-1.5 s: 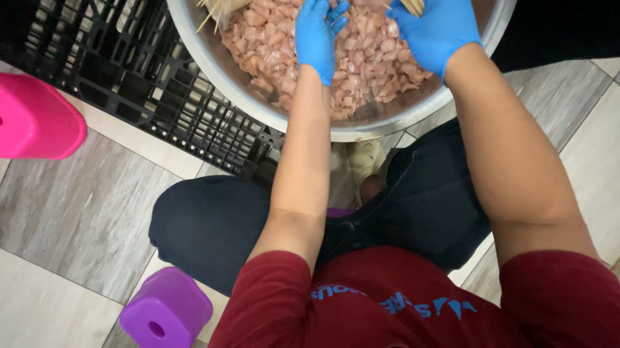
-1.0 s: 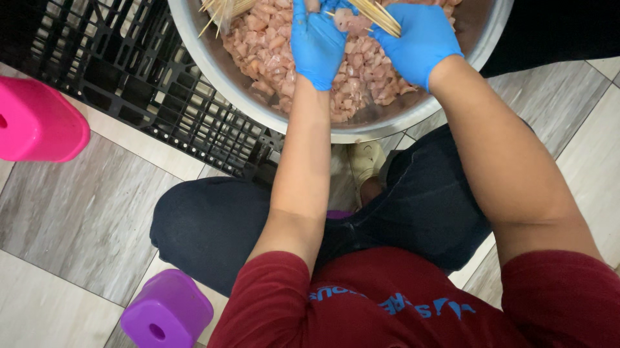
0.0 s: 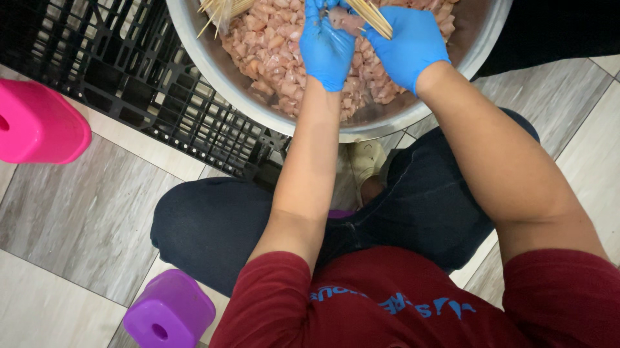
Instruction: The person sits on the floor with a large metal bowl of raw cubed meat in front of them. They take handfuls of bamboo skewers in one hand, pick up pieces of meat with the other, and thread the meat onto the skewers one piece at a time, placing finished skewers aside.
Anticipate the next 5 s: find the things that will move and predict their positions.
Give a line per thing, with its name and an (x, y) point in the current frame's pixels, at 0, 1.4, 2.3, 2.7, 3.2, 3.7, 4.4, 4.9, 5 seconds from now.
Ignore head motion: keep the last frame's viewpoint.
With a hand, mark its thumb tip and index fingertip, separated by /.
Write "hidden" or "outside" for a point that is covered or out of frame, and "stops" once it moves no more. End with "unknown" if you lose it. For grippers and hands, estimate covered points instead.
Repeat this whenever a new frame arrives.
bundle of bamboo skewers: (369, 15) (328, 52) (340, 31) (359, 15) outside outside outside outside outside
bamboo skewer with meat: (345, 21) (311, 49) (325, 43) (329, 17) hidden hidden hidden hidden hidden
left hand: outside outside/(281, 3) outside/(295, 17) (286, 4)/(309, 3) (370, 103)/(367, 92) (369, 68)/(362, 75) outside/(342, 8) outside outside
right hand: (368, 33)/(373, 32) (336, 67)/(345, 65) (341, 57)/(338, 58) (361, 51)/(366, 60) outside outside (393, 24)/(399, 19) (389, 19)/(390, 22) (391, 17)/(388, 20)

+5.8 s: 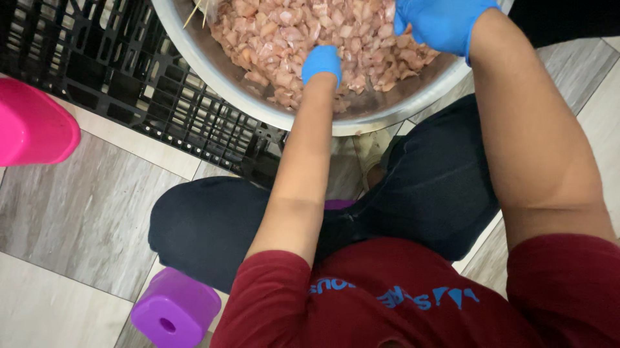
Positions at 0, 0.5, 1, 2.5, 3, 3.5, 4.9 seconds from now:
left hand: (339, 58)/(334, 53) outside outside unknown
right hand: (403, 14)/(401, 28) outside (364, 13)/(362, 18) unknown

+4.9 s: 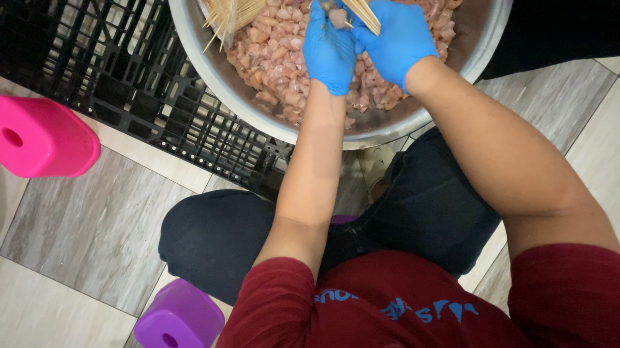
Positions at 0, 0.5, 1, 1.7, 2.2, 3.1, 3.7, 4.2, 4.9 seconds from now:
bundle of bamboo skewers: (361, 12) (336, 38) (355, 27) (384, 12) (347, 29) (343, 27) (338, 26) (331, 26) (318, 31)
bamboo skewer with meat: (339, 18) (322, 39) (338, 29) (359, 14) (328, 28) (331, 30) (329, 31) (324, 31) (308, 38)
right hand: (358, 30)/(356, 23) (333, 52)/(335, 36) (393, 44)/(398, 59) (381, 33)/(384, 34) (358, 51)/(365, 45) (352, 48)/(365, 46) (348, 50)/(360, 47) (342, 48)/(348, 43) (328, 53)/(338, 45)

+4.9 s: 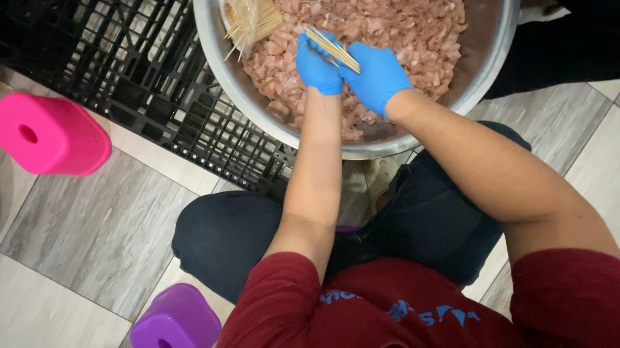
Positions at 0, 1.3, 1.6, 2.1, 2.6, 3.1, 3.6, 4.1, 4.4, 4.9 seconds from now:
bundle of bamboo skewers: (333, 49) hidden (422, 64) (453, 58) (429, 67) (416, 57) (417, 61) (421, 37) (425, 34) (432, 36)
bamboo skewer with meat: hidden hidden (393, 74) (423, 57) (399, 63) (398, 63) (400, 69) (402, 46) (403, 46) (408, 47)
left hand: (297, 17)/(314, 23) (400, 109)/(399, 95) (396, 115)/(396, 108) (372, 73)/(378, 65) (402, 109)/(418, 76) (411, 117)/(414, 109) (397, 119)/(396, 117) (368, 25)/(380, 5) (357, 17)/(380, 2) (349, 19)/(369, 9)
right hand: (342, 69)/(352, 63) (289, 12)/(296, 17) (416, 90)/(410, 94) (438, 80)/(437, 68) (423, 85)/(423, 72) (416, 81)/(422, 77) (420, 86)/(422, 82) (427, 67)/(420, 65) (421, 64)/(422, 56) (427, 66)/(426, 63)

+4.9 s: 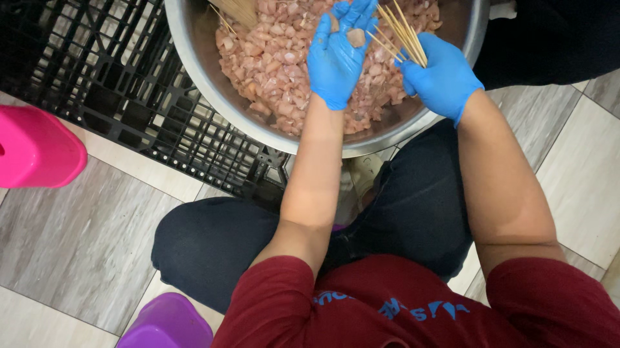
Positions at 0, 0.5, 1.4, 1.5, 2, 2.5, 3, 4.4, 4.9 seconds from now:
bundle of bamboo skewers: (406, 35) (398, 42) (393, 55) (393, 55) (403, 30) (404, 29) (413, 29) (408, 32) (416, 29)
bamboo skewer with meat: (384, 46) (382, 53) (380, 65) (380, 64) (381, 42) (379, 38) (382, 38) (379, 48) (383, 44)
pale cube of raw meat: (356, 38) (357, 39) (363, 57) (364, 57) (358, 27) (356, 16) (363, 19) (378, 48) (383, 44)
left hand: (325, 19)/(344, 9) (328, 18)/(345, 12) (356, 25)/(377, 24) (360, 27)/(379, 28) (338, 22)/(358, 13) (348, 24)/(361, 15) (362, 22)/(371, 16) (339, 23)/(360, 13) (353, 26)/(369, 12)
right hand: (403, 65)/(402, 61) (400, 68)/(403, 67) (399, 79)/(407, 78) (400, 80)/(408, 81) (400, 63)/(401, 62) (397, 62)/(398, 50) (402, 57)/(403, 38) (398, 61)/(396, 55) (401, 58)/(400, 42)

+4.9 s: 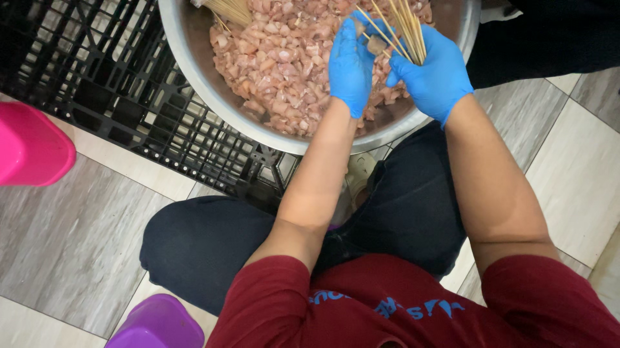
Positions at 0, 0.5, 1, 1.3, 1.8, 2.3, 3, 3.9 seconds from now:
bundle of bamboo skewers: (409, 31) (418, 43) (435, 53) (427, 55) (420, 53) (407, 36) (400, 38) (412, 37)
pale cube of raw meat: (377, 45) (386, 48) hidden hidden hidden (385, 54) (380, 59) (383, 52)
left hand: (347, 27)/(363, 14) (371, 38)/(386, 39) (293, 56)/(288, 59) (290, 99)/(293, 90) (297, 82)/(290, 82) (333, 23)/(349, 20) (344, 29)/(367, 21) (351, 32)/(367, 17)
right hand: (394, 59)/(393, 44) (401, 57)/(407, 40) (412, 51)/(410, 61) (409, 62)/(407, 67) (402, 64)/(400, 63) (398, 63)/(399, 55) (392, 66)/(390, 55) (395, 56)/(399, 42)

